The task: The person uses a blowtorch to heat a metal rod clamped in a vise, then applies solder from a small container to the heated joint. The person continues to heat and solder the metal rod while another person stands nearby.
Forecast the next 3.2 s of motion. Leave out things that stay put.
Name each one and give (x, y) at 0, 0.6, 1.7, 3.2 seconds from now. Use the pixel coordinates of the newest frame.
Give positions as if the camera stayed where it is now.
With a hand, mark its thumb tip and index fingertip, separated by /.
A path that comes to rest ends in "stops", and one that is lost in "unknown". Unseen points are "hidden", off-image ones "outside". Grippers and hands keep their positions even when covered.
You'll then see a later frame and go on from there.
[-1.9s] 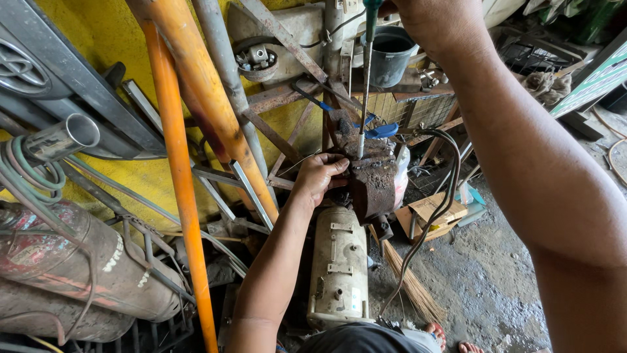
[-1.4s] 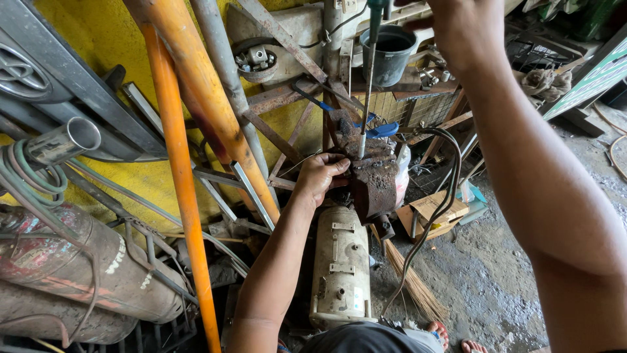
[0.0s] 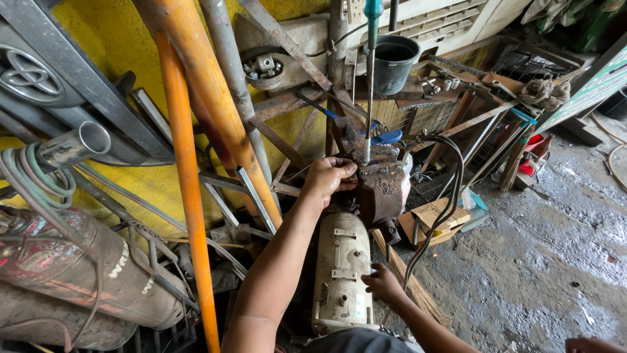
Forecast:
vise handle bar: (388, 252) (358, 255) (409, 222) (404, 242)
left hand: (355, 166)/(354, 166) (354, 163)/(354, 165) (349, 168)/(351, 166) (343, 156)/(348, 187)
right hand: (355, 273)/(368, 258) (336, 292)/(329, 265) (404, 236)/(420, 203) (408, 244)/(410, 249)

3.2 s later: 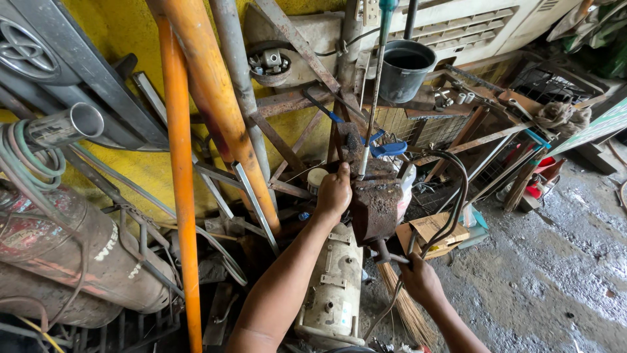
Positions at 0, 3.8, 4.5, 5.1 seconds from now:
long teal-handled screwdriver: (380, 61) (377, 89) (373, 99) (381, 85)
small silver socket: (364, 162) (364, 155) (367, 149) (369, 150)
vise handle bar: (398, 259) (375, 264) stops
left hand: (345, 163)/(346, 195) (369, 152)/(366, 148) (367, 157)/(369, 147) (369, 158)/(369, 148)
right hand: (401, 258)/(404, 264) outside outside outside

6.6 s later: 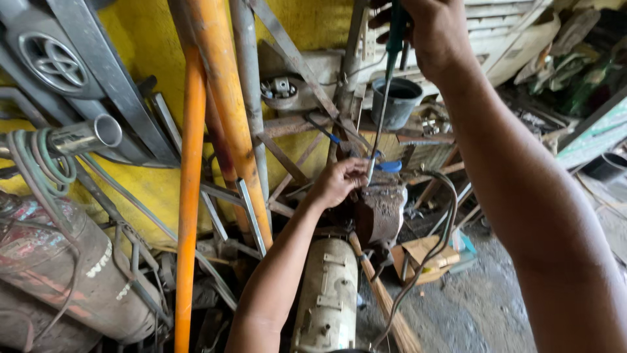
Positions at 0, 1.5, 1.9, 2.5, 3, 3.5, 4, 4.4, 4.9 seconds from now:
long teal-handled screwdriver: (389, 78) hidden hidden (383, 94) stops
left hand: (369, 178)/(374, 165) (368, 183)/(375, 169) (371, 186)/(373, 161) (363, 174)/(365, 157) (355, 176)/(358, 161) (279, 155)/(277, 161) (236, 296)/(232, 299) (251, 211)/(248, 206) (286, 202)/(281, 195)

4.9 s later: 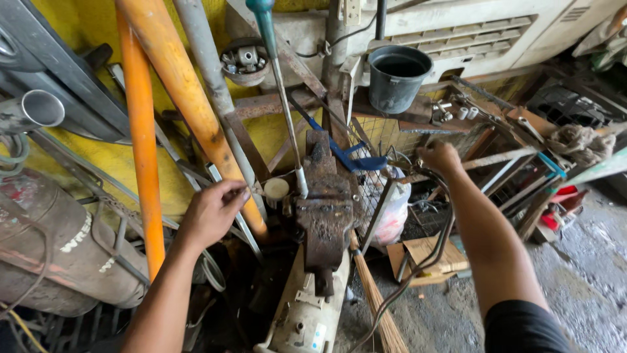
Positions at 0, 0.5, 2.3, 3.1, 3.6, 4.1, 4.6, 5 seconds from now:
brass blowtorch with hoses: (427, 157) (431, 158) (465, 211) (528, 228) (541, 236) (517, 220) (447, 228) (469, 261)
left hand: (246, 196)/(244, 187) (203, 234)/(202, 226) unknown
right hand: (408, 145)/(422, 147) (419, 156)/(424, 155) (431, 293)/(453, 271) (493, 310)/(512, 292) (510, 320)/(527, 301) (488, 302)/(499, 285) (440, 310)/(441, 290) outside/(462, 335)

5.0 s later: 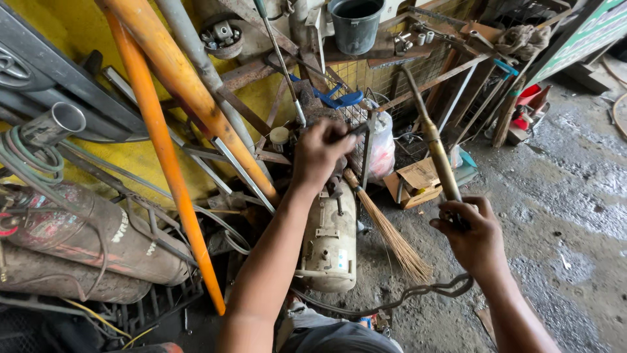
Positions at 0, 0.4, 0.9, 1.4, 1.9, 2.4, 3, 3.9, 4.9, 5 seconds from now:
brass blowtorch with hoses: (437, 152) (472, 183) (440, 197) (434, 186) (473, 164) (473, 171) (470, 160) (454, 144) (470, 150) (473, 151)
small dark lighter: (357, 129) (395, 106) (375, 90) (381, 94) (406, 242) (452, 189) hidden hidden hidden hidden
left hand: (348, 142)/(346, 138) (394, 111)/(393, 105) (386, 95)/(387, 98) (377, 75)/(389, 95) (403, 208)/(414, 242) (436, 163)/(467, 186) (501, 141)/(490, 153) (481, 124)/(472, 136) (499, 133)/(495, 140) (504, 134)/(492, 145)
right hand: (435, 225)/(442, 208) (444, 264)/(451, 247) (412, 287)/(422, 267) (412, 274)/(420, 254) (435, 249)/(446, 232) (439, 254)/(450, 237) (449, 236)/(454, 221) (443, 222)/(443, 207) (486, 209)/(464, 211) (488, 211)/(467, 216)

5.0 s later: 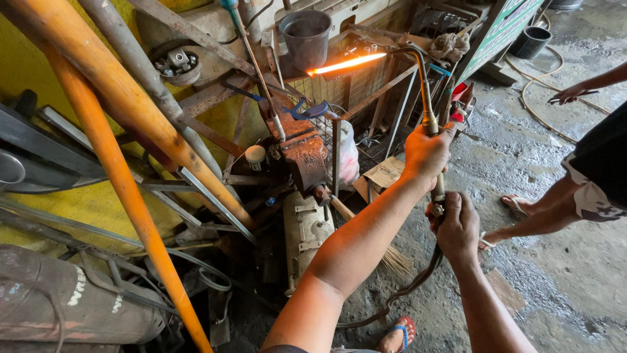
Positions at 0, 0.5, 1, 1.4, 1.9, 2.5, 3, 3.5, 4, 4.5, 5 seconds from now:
brass blowtorch with hoses: (432, 142) (439, 140) (442, 144) (439, 142) (433, 141) (432, 139) (430, 140) (460, 156) (420, 155) (406, 166) (395, 158)
left hand: (454, 124)/(447, 135) (460, 127)/(462, 124) (463, 130)/(464, 131) (461, 128)/(458, 132) (453, 129)/(453, 131) (451, 124)/(444, 138) (451, 126)/(441, 145) (475, 162)/(467, 171) (388, 177)/(362, 169) (275, 163)/(258, 140) (271, 159)/(262, 146)
right hand: (455, 192)/(438, 200) (461, 194)/(443, 200) (455, 205)/(445, 205) (456, 202)/(444, 203) (449, 202)/(440, 202) (446, 199)/(438, 199) (466, 200)/(444, 188) (437, 173)/(435, 170) (405, 165)/(402, 158) (386, 163)/(384, 165) (376, 154)/(376, 155)

